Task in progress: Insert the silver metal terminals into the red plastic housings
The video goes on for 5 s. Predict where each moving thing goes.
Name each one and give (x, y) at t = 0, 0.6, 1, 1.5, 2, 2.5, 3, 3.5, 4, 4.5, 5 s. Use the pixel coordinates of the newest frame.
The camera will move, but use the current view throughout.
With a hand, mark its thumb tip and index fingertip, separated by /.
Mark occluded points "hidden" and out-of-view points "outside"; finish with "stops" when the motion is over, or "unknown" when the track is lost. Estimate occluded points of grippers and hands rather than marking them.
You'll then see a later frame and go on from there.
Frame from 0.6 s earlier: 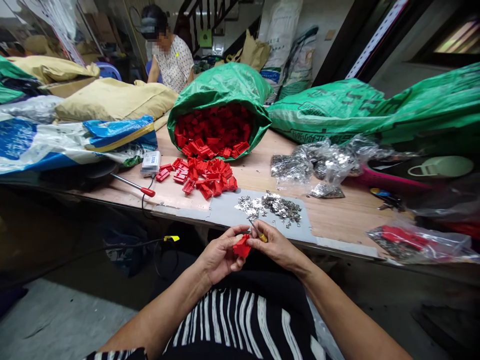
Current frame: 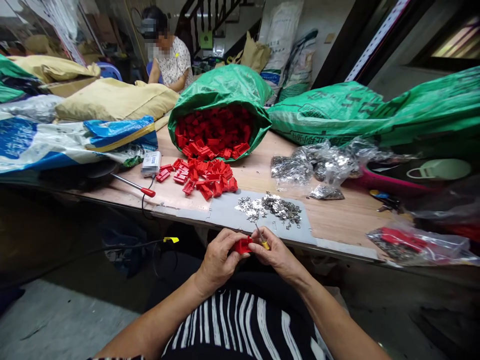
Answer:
red plastic housing: (241, 245) (245, 243) (237, 236) (237, 235) (237, 236) (237, 230) (240, 231) (227, 220) stops
small yellow-handled screwdriver: (263, 240) (266, 242) hidden hidden hidden (265, 228) (263, 230) (254, 228) (241, 227) stops
left hand: (248, 252)/(252, 238) (247, 250)/(248, 238) (239, 239)/(240, 229) (241, 237)/(240, 226) (241, 237)/(240, 225) (240, 234)/(238, 218) (241, 234)/(241, 217) (235, 228)/(233, 214) (231, 225)/(236, 212) (231, 225)/(236, 214) (231, 227)/(233, 216)
right hand: (250, 241)/(254, 240) (255, 244)/(254, 238) (262, 217)/(259, 216) (259, 217)/(259, 219) (260, 217)/(261, 219) (250, 229)/(255, 226) (249, 228)/(253, 229) (250, 226)/(244, 224) (244, 228)/(238, 226) (240, 227)/(236, 228) (244, 226)/(239, 224)

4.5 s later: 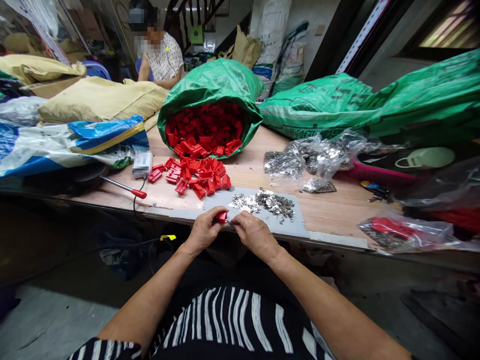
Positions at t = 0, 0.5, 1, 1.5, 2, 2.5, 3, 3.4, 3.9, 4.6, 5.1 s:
red plastic housing: (221, 217) (220, 218) (225, 226) (227, 231) (225, 232) (229, 240) hidden hidden hidden hidden hidden
red plastic housing: hidden hidden hidden hidden hidden hidden hidden (220, 212) (225, 228) (230, 229) (229, 227)
small yellow-handled screwdriver: (233, 224) (234, 225) (239, 228) (235, 221) (232, 214) (229, 208) (248, 212) (263, 216) (283, 221) (290, 222) (299, 226)
left hand: (225, 223)/(230, 211) (225, 224)/(227, 213) (222, 218)/(221, 223) (221, 222)/(227, 223) (221, 224)/(226, 223) (228, 234)/(227, 235) (230, 237)/(229, 232) (225, 232)/(217, 219) (228, 231)/(227, 219) (233, 233)/(230, 221) (232, 233)/(229, 221)
right hand: (235, 224)/(231, 225) (238, 223)/(233, 221) (238, 231)/(229, 218) (237, 232)/(228, 221) (235, 232)/(228, 223) (229, 211)/(223, 207) (216, 195)/(209, 190) (223, 213)/(224, 217) (275, 220)/(273, 220) (282, 220)/(283, 222) (288, 218)/(288, 219)

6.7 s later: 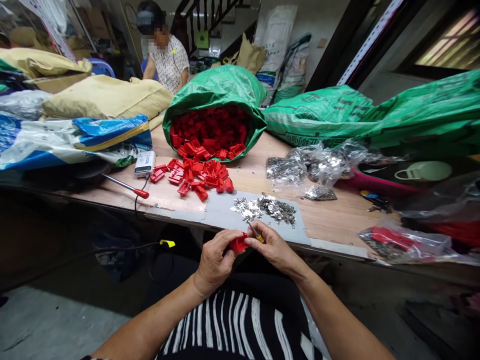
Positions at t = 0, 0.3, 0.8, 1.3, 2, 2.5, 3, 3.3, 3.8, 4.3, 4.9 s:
red plastic housing: (239, 244) (238, 245) (242, 251) (228, 230) (229, 230) (231, 230) (224, 226) (224, 224) (225, 223) (224, 224) (228, 233)
small yellow-handled screwdriver: (257, 235) (256, 237) (258, 242) (261, 222) (259, 227) (254, 228) (249, 229) (241, 230) (236, 230) (233, 228) hidden
left hand: (238, 246)/(245, 234) (240, 248)/(245, 235) (245, 256)/(247, 243) (231, 234)/(227, 222) (232, 229)/(228, 212) (234, 232)/(232, 214) (233, 232)/(230, 217) (230, 230)/(232, 215) (230, 230)/(233, 215) (232, 231)/(232, 219) (224, 220)/(225, 228)
right hand: (245, 237)/(250, 237) (244, 239)/(251, 239) (251, 250)/(256, 246) (254, 223)/(256, 223) (247, 226)/(246, 225) (240, 240)/(238, 240) (244, 229)/(237, 225) (242, 231)/(236, 226) (240, 231)/(234, 230) (236, 230)/(232, 229) (237, 238)/(229, 226)

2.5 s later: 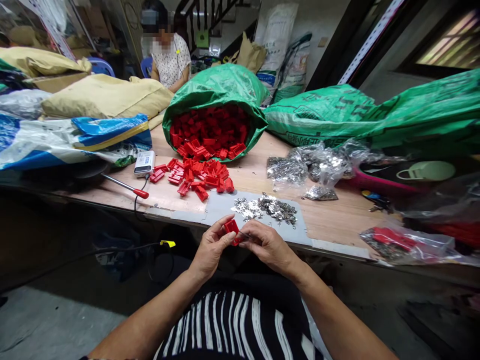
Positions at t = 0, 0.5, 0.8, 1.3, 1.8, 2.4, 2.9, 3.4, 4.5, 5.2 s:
red plastic housing: (232, 231) (225, 226) (225, 225) (225, 224) (225, 225) (229, 233) (232, 238) (228, 243) hidden hidden
small yellow-handled screwdriver: (255, 229) (250, 229) (242, 230) (236, 231) (234, 229) hidden hidden (267, 222) (298, 220) (294, 219)
left hand: (235, 232)/(233, 214) (234, 233)/(230, 217) (230, 231)/(232, 216) (231, 231)/(234, 216) (232, 231)/(233, 219) (225, 221)/(225, 228) (227, 224)/(231, 230) (231, 240)/(228, 243) (215, 208)/(208, 200) (216, 194)/(208, 184)
right hand: (241, 241)/(238, 240) (245, 229)/(238, 225) (242, 231)/(236, 227) (241, 232)/(234, 230) (237, 231)/(233, 229) (238, 239)/(230, 227) (241, 235)/(230, 234) (262, 222)/(259, 218) (289, 216)/(286, 214) (283, 214)/(282, 212)

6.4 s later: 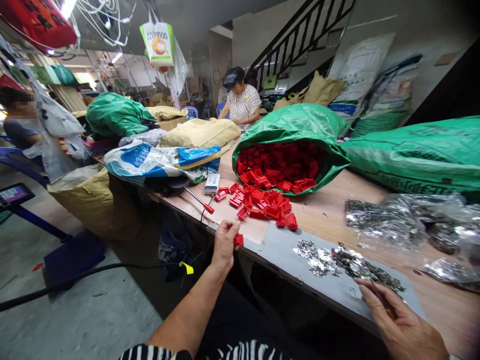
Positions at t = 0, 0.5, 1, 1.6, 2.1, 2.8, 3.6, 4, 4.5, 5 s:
red plastic housing: (238, 241) (209, 240) (236, 236) (265, 255) (281, 267) (289, 281) (299, 285) (297, 279) (300, 286) (298, 284)
small yellow-handled screwdriver: (379, 295) (378, 295) (364, 285) (366, 285) (374, 287) (413, 313) (388, 303) (388, 300) (329, 297) (329, 296)
left hand: (240, 221)/(235, 228) (207, 226)/(198, 226) (243, 232)/(236, 227) (268, 244)/(268, 248) (281, 257)/(280, 250) (289, 274)/(282, 263) (303, 287)/(292, 271) (306, 292)/(294, 269) (311, 302)/(304, 274) (307, 297)/(299, 273)
right hand: (361, 289)/(360, 284) (359, 291)/(358, 285) (346, 276)/(344, 272) (352, 280)/(353, 275) (362, 284)/(361, 278) (394, 295)/(386, 293) (374, 295)/(369, 293) (374, 291)/(372, 290) (316, 290)/(314, 292) (315, 291)/(312, 288)

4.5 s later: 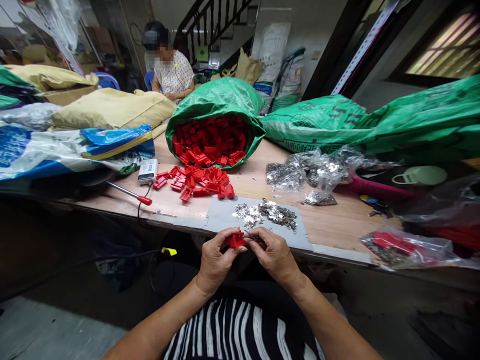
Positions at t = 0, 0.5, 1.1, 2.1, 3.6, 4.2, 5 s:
red plastic housing: (236, 240) (234, 239) (234, 241) (237, 246) (238, 245) (238, 245) (243, 255)
small yellow-handled screwdriver: (256, 239) (255, 239) (254, 237) (257, 241) (256, 241) (259, 237) (259, 249)
left hand: (244, 248)/(239, 229) (241, 246)/(235, 230) (239, 247)/(237, 232) (239, 241)/(242, 242) (234, 250)/(242, 237) (237, 250)/(238, 236) (247, 263)/(247, 248)
right hand: (247, 238)/(246, 240) (247, 239)/(245, 238) (246, 237)/(248, 243) (249, 242)/(252, 248) (250, 240)/(253, 246) (249, 236)/(254, 243) (250, 252)/(254, 252)

